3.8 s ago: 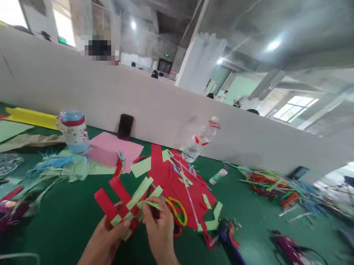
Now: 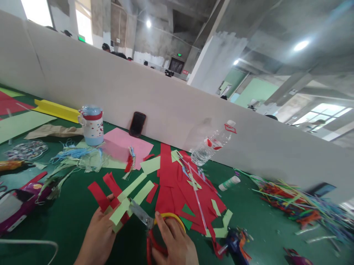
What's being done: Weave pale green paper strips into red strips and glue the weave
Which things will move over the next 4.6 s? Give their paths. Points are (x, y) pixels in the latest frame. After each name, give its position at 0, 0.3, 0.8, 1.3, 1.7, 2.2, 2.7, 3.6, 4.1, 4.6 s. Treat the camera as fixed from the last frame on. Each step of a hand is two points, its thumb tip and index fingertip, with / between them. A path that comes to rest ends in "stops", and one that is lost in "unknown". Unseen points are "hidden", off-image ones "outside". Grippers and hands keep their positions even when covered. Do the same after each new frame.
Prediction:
scissors with red and yellow handles: (153, 226) (154, 226) (155, 226) (154, 228) (154, 229) (154, 230) (154, 230) (166, 225) (174, 221) (150, 225)
pale green paper strip offcut: hidden hidden hidden hidden hidden hidden (127, 224) (130, 234) stops
right hand: (160, 244)/(155, 212) (162, 246)/(156, 214) (163, 245)/(157, 215) (162, 244)/(156, 215) (162, 244)/(157, 215) (163, 248)/(156, 216) (162, 245)/(155, 216) (181, 248)/(167, 220) (182, 244)/(176, 212) (154, 242)/(153, 210)

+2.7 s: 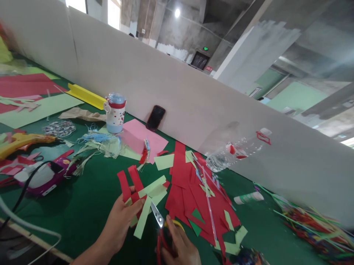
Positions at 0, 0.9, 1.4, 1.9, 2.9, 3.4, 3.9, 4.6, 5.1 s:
red and pale green paper weave: (137, 198) (131, 190) (130, 191) (130, 193) (131, 195) (128, 196) (138, 210) (144, 215) (144, 216)
scissors with red and yellow handles: (163, 228) (171, 224) (180, 223) (156, 220) (157, 220) (178, 216) (191, 225) (191, 231) (191, 231)
pale green paper strip offcut: (143, 218) (145, 229) (145, 229) (145, 229) (145, 229) (145, 229) (145, 229) hidden hidden
thin pale green paper strip offcut: hidden hidden hidden hidden hidden (140, 182) (147, 182) stops
left hand: (147, 196)/(141, 191) (140, 190)/(133, 180) (142, 191)/(132, 179) (144, 196)/(133, 181) (143, 194)/(134, 181) (138, 193)/(131, 182) (148, 218)/(139, 192) (151, 224)/(144, 198) (145, 221)/(141, 202)
right hand: (169, 244)/(165, 214) (189, 253)/(177, 221) (191, 250)/(188, 216) (162, 239)/(165, 208) (167, 241)/(165, 209) (187, 234)/(187, 210) (187, 232)/(181, 219) (157, 221)/(151, 219) (156, 221)/(151, 230)

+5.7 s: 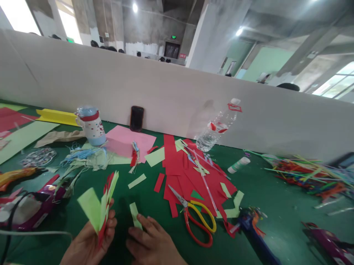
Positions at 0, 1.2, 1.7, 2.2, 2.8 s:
red and pale green paper weave: (102, 208) (136, 220) (137, 216) stops
pale green paper strip offcut: (136, 216) (150, 204) stops
left hand: (105, 220)/(107, 203) (124, 220)/(123, 200) (128, 226)/(138, 222) (126, 224)/(139, 216) (124, 227)/(137, 215)
right hand: (130, 255)/(129, 240) (161, 233)/(152, 227) (151, 232)/(144, 227) (144, 233)/(141, 224) (154, 216)/(153, 213)

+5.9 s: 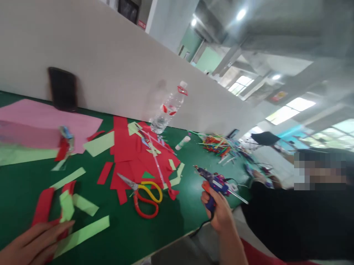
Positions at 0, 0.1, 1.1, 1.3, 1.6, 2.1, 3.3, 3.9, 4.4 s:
blue hot glue gun: (214, 184) (194, 182) (106, 212) (107, 212) (107, 214) (107, 214) (105, 221) (101, 228) (132, 204)
right hand: (209, 187)/(204, 187) (189, 188)/(182, 188) (99, 229)/(108, 227) (102, 229)/(109, 229) (103, 226)/(100, 218) (103, 228)/(103, 222) (103, 235)/(102, 228) (98, 241)/(103, 231) (125, 217)/(128, 213)

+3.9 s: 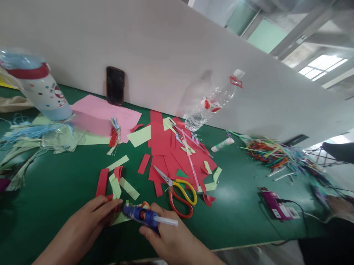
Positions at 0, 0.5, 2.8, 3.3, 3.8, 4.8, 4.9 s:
red and pale green paper weave: (114, 197) (115, 199) (114, 202) (114, 202) (112, 202) (115, 208) (115, 209)
blue hot glue gun: (142, 216) (170, 203) (233, 195) stops
right hand: (142, 229)/(144, 220) (166, 215)/(166, 210) (163, 213)/(156, 210) (162, 209)/(156, 207) (131, 183)/(128, 183) (134, 223)/(130, 215) (133, 225)/(130, 216)

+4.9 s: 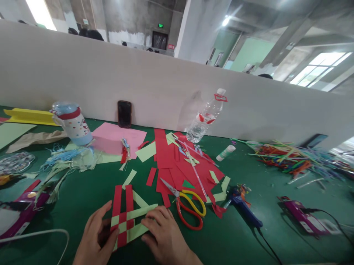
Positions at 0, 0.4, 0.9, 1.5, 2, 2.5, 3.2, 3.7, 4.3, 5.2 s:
red and pale green paper weave: (127, 219) (119, 209) (134, 205) (130, 205) (128, 210) (127, 209) (128, 211) (125, 211) (120, 218) (133, 201)
left hand: (118, 219)/(110, 203) (108, 211)/(100, 194) (124, 212)/(113, 193) (133, 209)/(122, 194) (130, 205)/(124, 205) unknown
right hand: (143, 234)/(140, 225) (159, 214)/(159, 212) (142, 203)/(140, 202) (142, 207)/(136, 197) (135, 214)/(131, 205) (139, 208)/(134, 200) (147, 200)/(141, 206) (145, 204)/(140, 206) (170, 195)/(166, 188) (140, 202)/(145, 203)

